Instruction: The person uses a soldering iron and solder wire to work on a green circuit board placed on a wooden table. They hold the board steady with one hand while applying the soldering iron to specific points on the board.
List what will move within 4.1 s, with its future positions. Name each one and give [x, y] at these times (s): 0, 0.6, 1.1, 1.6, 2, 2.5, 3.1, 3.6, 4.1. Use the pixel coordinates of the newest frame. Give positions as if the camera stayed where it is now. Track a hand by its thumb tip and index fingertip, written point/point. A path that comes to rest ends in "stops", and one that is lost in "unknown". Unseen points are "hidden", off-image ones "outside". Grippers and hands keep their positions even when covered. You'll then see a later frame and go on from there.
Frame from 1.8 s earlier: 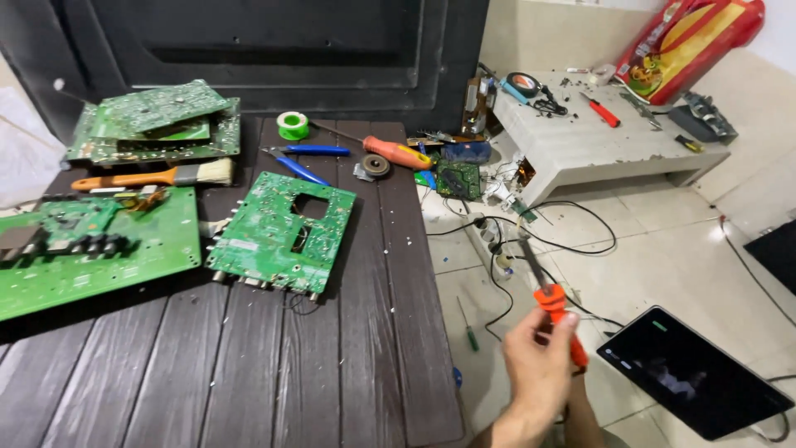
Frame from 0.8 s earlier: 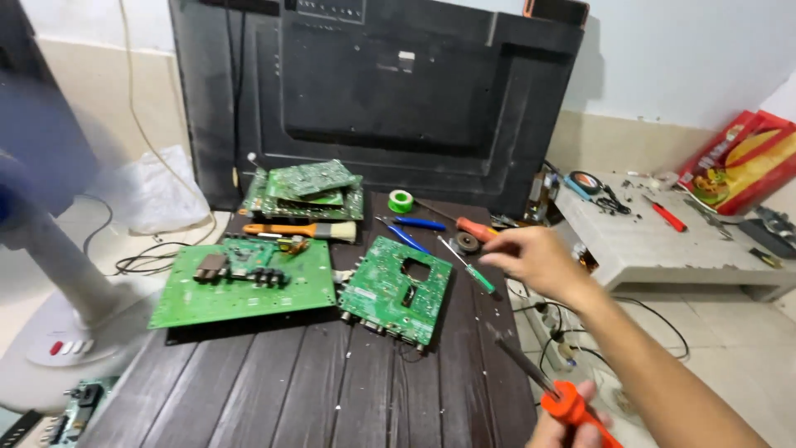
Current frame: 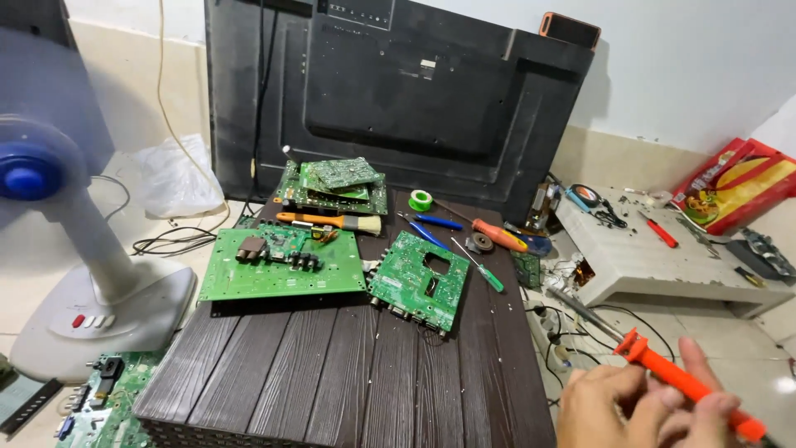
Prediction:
orange soldering iron: [638, 350] [649, 236] [555, 273] [538, 315] [538, 312] [541, 285] [495, 250] [499, 260] [498, 260]
green circuit board with cutouts: [419, 281] [417, 281] [427, 318] [430, 321] [430, 329] [432, 313] stops
left hand: [667, 396]/[662, 381] [416, 292]/[426, 258] [430, 316]/[411, 298] [423, 299]/[411, 300] [423, 303]/[414, 304] [434, 272]/[439, 263] [439, 271]/[437, 266] [438, 275]/[435, 272] [438, 274]/[435, 274]
right hand: [732, 376]/[676, 349] [672, 226]/[661, 242] [585, 270]/[564, 270] [557, 313]/[549, 315] [563, 309]/[550, 313] [529, 310]/[546, 302] [467, 293]/[493, 266] [473, 296]/[495, 273] [468, 298]/[496, 273]

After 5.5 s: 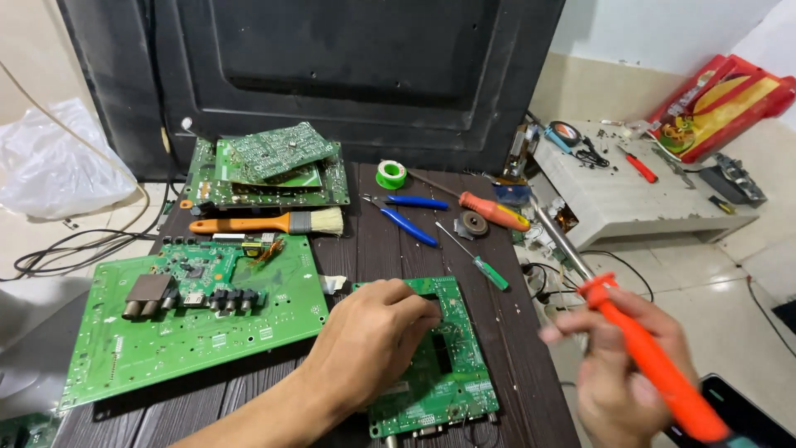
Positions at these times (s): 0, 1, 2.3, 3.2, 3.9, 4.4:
orange soldering iron: [601, 295] [579, 339] stops
left hand: [426, 319]/[431, 320] [437, 324]/[419, 328] [436, 324]/[419, 329] stops
right hand: [599, 326]/[611, 298] [615, 330]/[591, 336] stops

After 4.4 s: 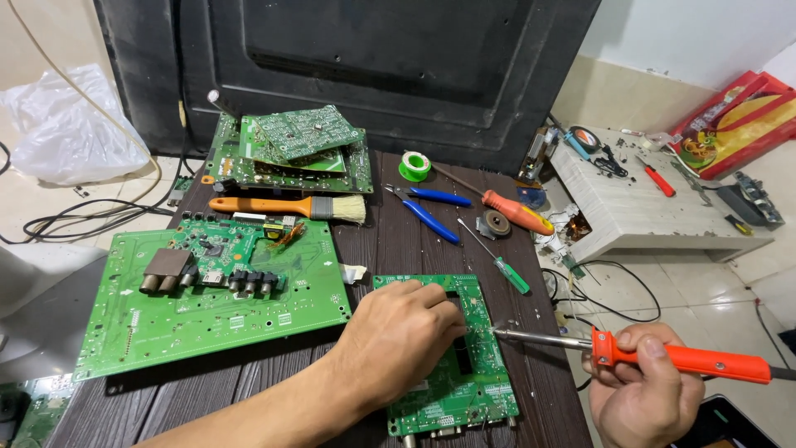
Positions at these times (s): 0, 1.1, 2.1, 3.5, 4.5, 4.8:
short piece of solder wire: [480, 329] [478, 327] [478, 329] [474, 315] stops
left hand: [462, 326]/[443, 331] [460, 325]/[440, 330] [460, 329]/[446, 331] [442, 312]/[436, 310] [441, 307]/[428, 314] [439, 308]/[429, 315]

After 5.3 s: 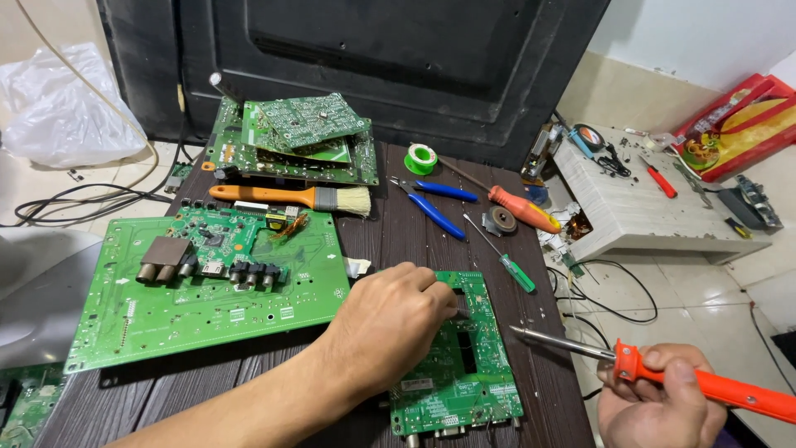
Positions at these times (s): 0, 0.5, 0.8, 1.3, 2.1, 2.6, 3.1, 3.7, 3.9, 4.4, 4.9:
orange soldering iron: [632, 363] [647, 409] [650, 416] [633, 386] [628, 380] [618, 369] stops
short piece of solder wire: [475, 315] [470, 346] [480, 353] [492, 346] [488, 334] [486, 328] stops
left hand: [450, 307]/[435, 312] [456, 344]/[434, 331] [464, 345]/[444, 338] [474, 340]/[450, 336] [469, 328]/[439, 330] [469, 323]/[440, 328] [473, 321]/[443, 329] [473, 324]/[446, 329] stops
right hand: [675, 366]/[649, 369] [697, 405]/[674, 414] [703, 419]/[675, 424] [680, 390]/[654, 392] [677, 387]/[648, 387] [666, 374]/[636, 370] stops

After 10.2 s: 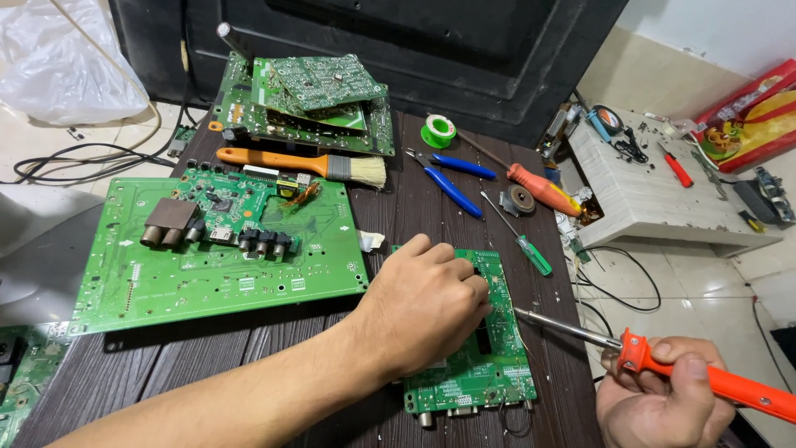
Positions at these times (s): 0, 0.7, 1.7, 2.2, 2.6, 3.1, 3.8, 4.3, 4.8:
orange soldering iron: [638, 352] [632, 348] [649, 378] [637, 370] [636, 372] [638, 373] [644, 366] stops
green circuit board with cutouts: [461, 330] [462, 329] [472, 332] [472, 336] [478, 341] [475, 338] [478, 318] stops
left hand: [486, 305]/[458, 308] [487, 304]/[458, 309] [502, 312]/[482, 309] [474, 290]/[471, 287] [471, 277]/[475, 268] [455, 283]/[452, 288] [540, 377]/[531, 366] [530, 356]/[513, 367] [490, 332]/[485, 334]
right hand: [688, 360]/[658, 360] [683, 353]/[650, 351] [702, 389]/[669, 383] [680, 373]/[644, 368] [678, 372]/[643, 368] [682, 380]/[648, 371] [686, 374]/[654, 369] stops

